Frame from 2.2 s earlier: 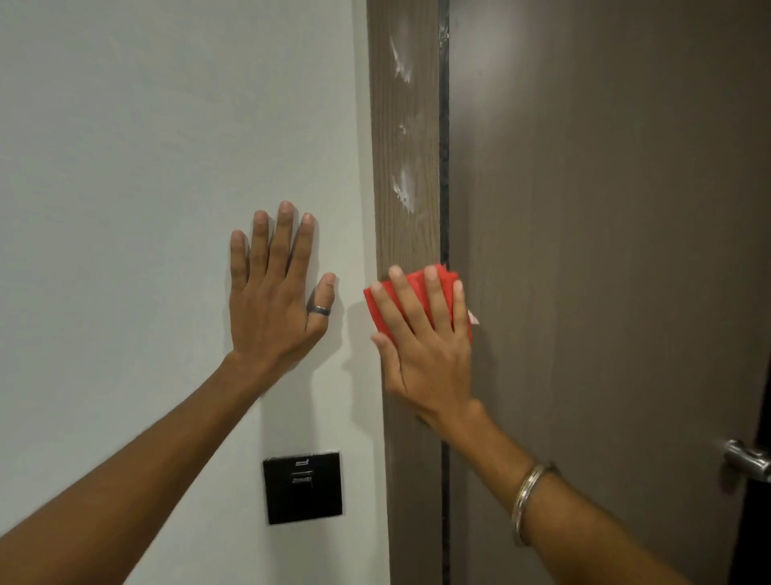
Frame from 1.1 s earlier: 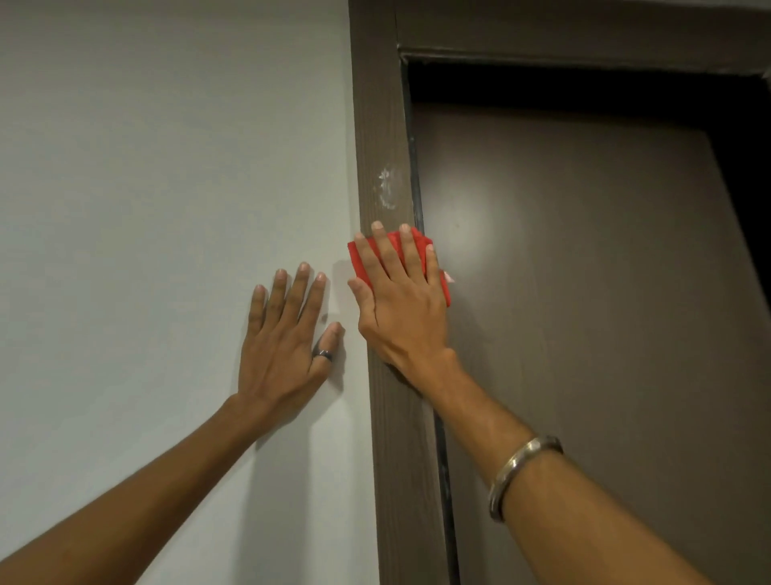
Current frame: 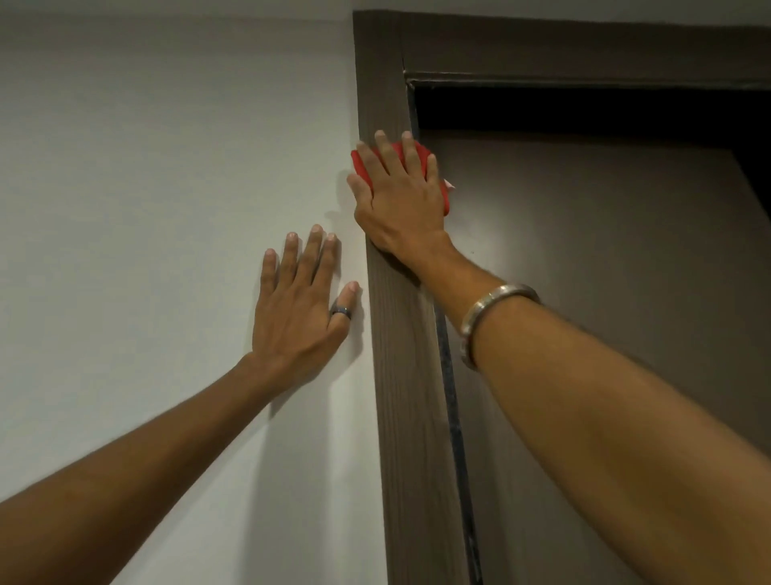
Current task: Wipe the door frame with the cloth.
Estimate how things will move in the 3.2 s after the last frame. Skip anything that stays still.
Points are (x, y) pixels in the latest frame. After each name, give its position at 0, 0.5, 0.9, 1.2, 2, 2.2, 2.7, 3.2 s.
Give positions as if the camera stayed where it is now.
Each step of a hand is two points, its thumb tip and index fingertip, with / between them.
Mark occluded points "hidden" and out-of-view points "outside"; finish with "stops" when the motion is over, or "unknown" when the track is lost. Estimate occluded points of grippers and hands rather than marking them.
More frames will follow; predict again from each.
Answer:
red cloth: (401, 179) (393, 133) (398, 129) (393, 154) (417, 366) (428, 472) (436, 552) outside
left hand: (349, 287)/(325, 233) (341, 289)/(321, 234) (340, 290)/(318, 236) (336, 295)/(313, 241) (332, 460)/(296, 394) (345, 513)/(310, 439) outside/(330, 515) outside
right hand: (358, 182)/(368, 148) (359, 131)/(365, 107) (366, 126)/(371, 104) (362, 151)/(365, 127) (373, 394)/(387, 337) (377, 495)/(389, 427) outside/(395, 505) outside

